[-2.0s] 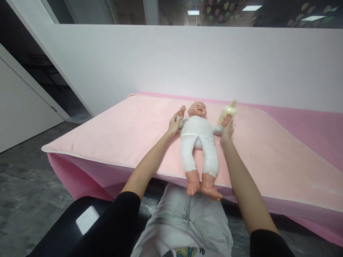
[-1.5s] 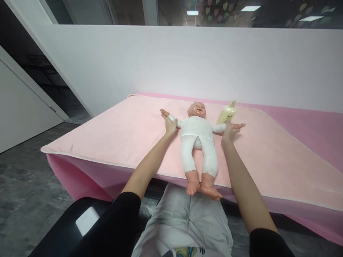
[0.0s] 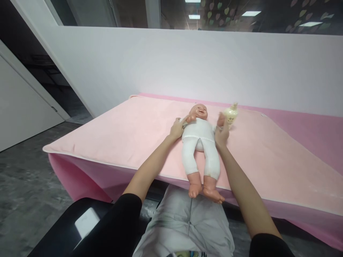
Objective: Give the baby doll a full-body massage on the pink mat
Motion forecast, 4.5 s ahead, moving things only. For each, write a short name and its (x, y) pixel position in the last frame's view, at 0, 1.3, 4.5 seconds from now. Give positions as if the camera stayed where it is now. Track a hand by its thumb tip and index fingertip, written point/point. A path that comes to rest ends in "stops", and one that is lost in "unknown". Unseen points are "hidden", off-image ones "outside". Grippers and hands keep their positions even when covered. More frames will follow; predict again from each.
left hand: (185, 125)/(187, 116) (179, 120)/(171, 112) (181, 121)/(172, 111)
right hand: (218, 128)/(224, 116) (230, 127)/(238, 125) (221, 127)/(227, 121)

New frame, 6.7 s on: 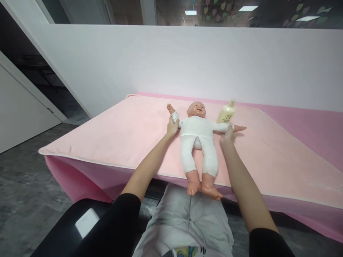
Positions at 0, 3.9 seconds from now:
right hand: (231, 126)/(233, 128) (221, 126)/(226, 121)

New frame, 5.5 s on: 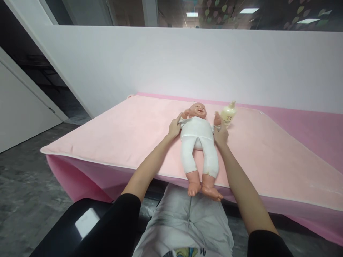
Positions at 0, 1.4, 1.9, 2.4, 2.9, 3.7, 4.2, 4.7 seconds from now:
left hand: (182, 122)/(181, 113) (179, 121)/(174, 111) (182, 125)/(188, 116) (182, 124)/(183, 113) (174, 119)/(172, 116) stops
right hand: (216, 127)/(220, 119) (224, 126)/(229, 123) (213, 130)/(209, 121) (227, 125)/(231, 125) stops

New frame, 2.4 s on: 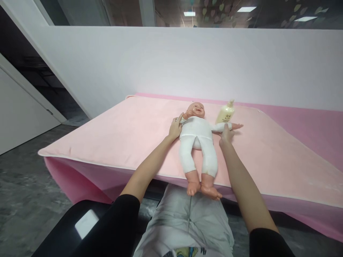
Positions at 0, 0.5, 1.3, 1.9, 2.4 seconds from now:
left hand: (180, 124)/(182, 113) (173, 119)/(171, 116) stops

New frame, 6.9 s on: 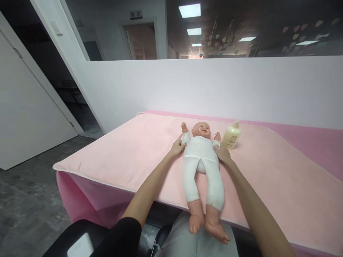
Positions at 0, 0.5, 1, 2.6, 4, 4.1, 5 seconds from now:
left hand: (188, 144)/(185, 135) (188, 146)/(186, 144) (188, 142)/(188, 143) stops
right hand: (214, 145)/(215, 139) (221, 152)/(221, 150) (218, 145)/(217, 146) (219, 152)/(219, 149) stops

